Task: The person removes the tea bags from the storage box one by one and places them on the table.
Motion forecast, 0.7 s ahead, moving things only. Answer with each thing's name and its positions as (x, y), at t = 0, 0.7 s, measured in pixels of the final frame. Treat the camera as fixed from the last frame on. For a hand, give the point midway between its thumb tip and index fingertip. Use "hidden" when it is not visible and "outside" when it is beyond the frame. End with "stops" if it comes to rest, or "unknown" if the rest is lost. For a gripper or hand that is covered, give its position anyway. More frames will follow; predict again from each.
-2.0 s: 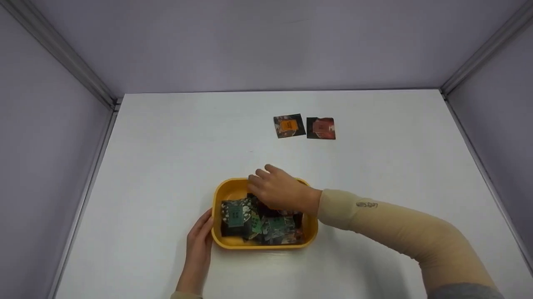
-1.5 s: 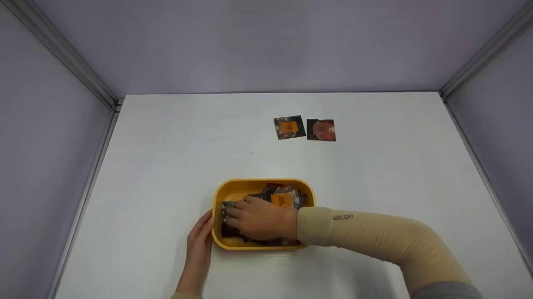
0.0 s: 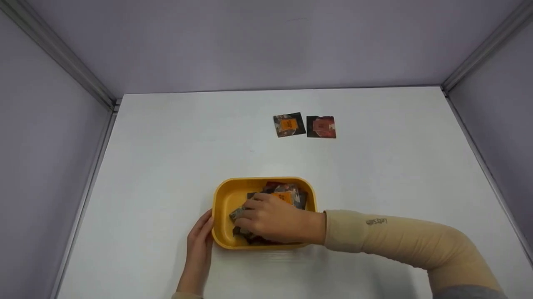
dark teal tea bag: (239, 219) (287, 167)
right hand: (242, 221) (291, 164)

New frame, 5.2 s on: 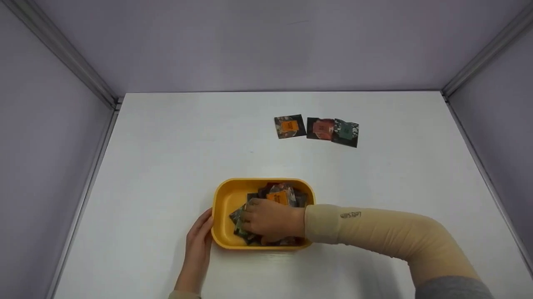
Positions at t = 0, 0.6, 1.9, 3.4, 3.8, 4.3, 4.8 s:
light green tea bag: (244, 222) (237, 221) (235, 230) (341, 154) (364, 139) (370, 128) (373, 131)
right hand: (251, 232) (245, 230) (240, 231) (345, 158) (367, 141) (378, 129) (372, 139)

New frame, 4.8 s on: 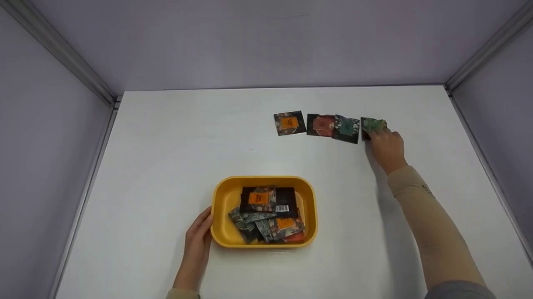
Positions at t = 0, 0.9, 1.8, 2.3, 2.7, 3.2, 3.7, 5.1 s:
orange-label tea bag: (259, 199) (259, 199) (259, 199) (253, 198) (249, 199) (249, 200) (249, 200) (285, 148)
right hand: (373, 135) (351, 142) (285, 181) (260, 203) (255, 205) (255, 201) (249, 198) (290, 147)

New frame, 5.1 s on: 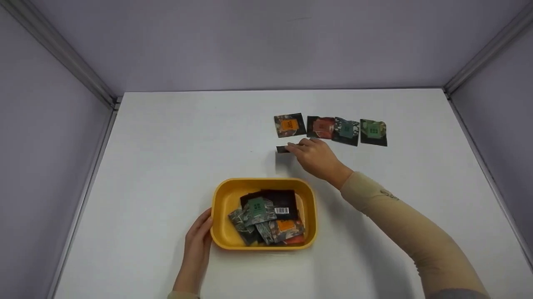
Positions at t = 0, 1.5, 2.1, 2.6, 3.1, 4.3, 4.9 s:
right hand: (290, 149) (290, 155) (286, 148) (265, 174) (255, 204) (247, 211) (246, 208)

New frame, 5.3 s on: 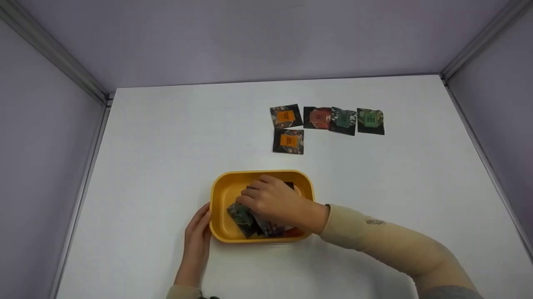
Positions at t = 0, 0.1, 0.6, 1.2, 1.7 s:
gray-green tea bag: (247, 202) (247, 201) (246, 191) (276, 155) (299, 135)
right hand: (243, 200) (243, 198) (247, 187) (282, 157) (309, 136)

